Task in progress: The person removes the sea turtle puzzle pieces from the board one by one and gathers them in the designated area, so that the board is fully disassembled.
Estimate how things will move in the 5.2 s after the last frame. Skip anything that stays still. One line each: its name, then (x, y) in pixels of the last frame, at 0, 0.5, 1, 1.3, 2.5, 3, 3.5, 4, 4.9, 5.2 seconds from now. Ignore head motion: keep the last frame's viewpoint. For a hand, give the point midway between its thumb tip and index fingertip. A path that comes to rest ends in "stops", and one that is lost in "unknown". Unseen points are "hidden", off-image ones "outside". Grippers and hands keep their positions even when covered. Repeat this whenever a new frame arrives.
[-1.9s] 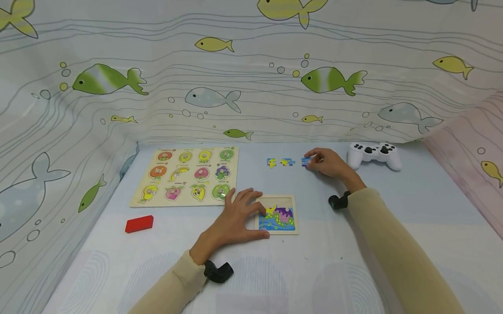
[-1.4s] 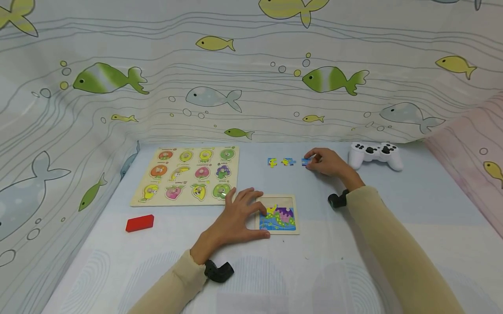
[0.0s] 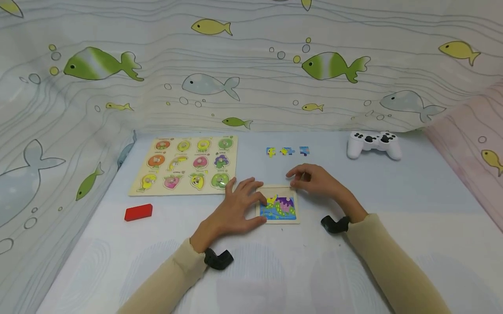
left hand: (261, 213) (262, 214) (262, 205) stops
right hand: (286, 182) (271, 202) (270, 205) (268, 204) (267, 206) (267, 206) (266, 206) (265, 206) (265, 200) (267, 198)

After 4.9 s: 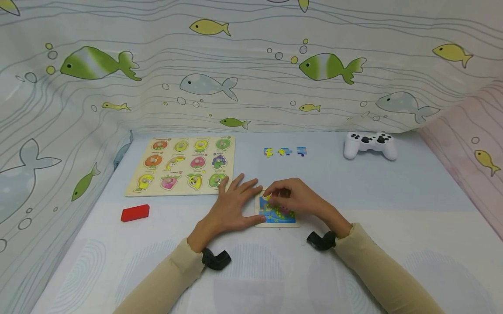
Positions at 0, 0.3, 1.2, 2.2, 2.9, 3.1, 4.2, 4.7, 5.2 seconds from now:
blue and yellow puzzle piece: (266, 201) (267, 199) (276, 187) (270, 169) (270, 169) (270, 169) (269, 166) stops
right hand: (262, 200) (264, 198) (273, 186) (267, 168) (266, 170) (266, 171) (266, 167) stops

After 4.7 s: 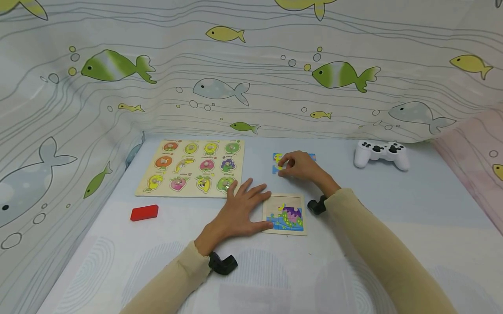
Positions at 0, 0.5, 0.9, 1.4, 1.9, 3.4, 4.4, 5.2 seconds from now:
right hand: (275, 170) (275, 169) (279, 175) (283, 193) (283, 205) (283, 211) stops

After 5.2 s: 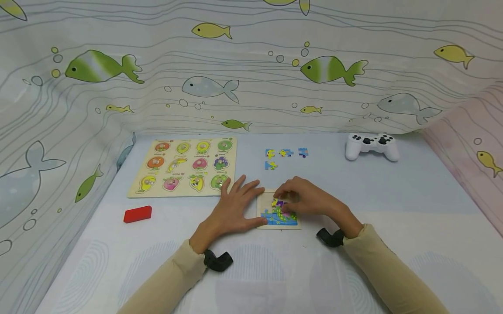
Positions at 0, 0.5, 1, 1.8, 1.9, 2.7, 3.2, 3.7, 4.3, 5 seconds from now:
yellow, green and purple puzzle piece: (279, 206) (278, 206) (278, 206) (278, 205) (279, 205) (285, 197) (288, 188) (291, 179) (290, 174) (288, 170)
right hand: (273, 206) (273, 207) (273, 207) (273, 206) (274, 205) (279, 196) (285, 189) (287, 180) (285, 175) (284, 170)

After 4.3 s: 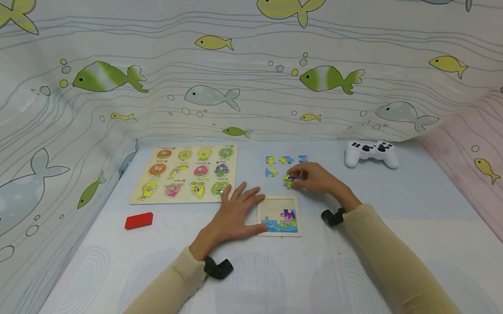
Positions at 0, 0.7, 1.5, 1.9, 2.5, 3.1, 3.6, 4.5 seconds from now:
right hand: (286, 181) (284, 176) (283, 173) (285, 173) (285, 172) (286, 185) (286, 206) (285, 216)

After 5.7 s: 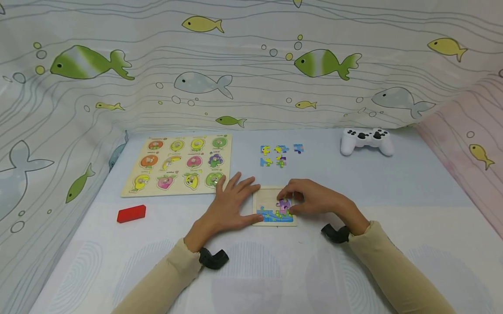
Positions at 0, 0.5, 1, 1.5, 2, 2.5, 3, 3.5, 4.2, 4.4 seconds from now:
purple and pink puzzle piece: (284, 205) (284, 204) (284, 200) (285, 196) (289, 190) (294, 181) (300, 172) (303, 168) (302, 164) (301, 163)
right hand: (279, 207) (279, 206) (279, 203) (281, 198) (285, 192) (291, 183) (297, 174) (300, 169) (298, 165) (298, 164)

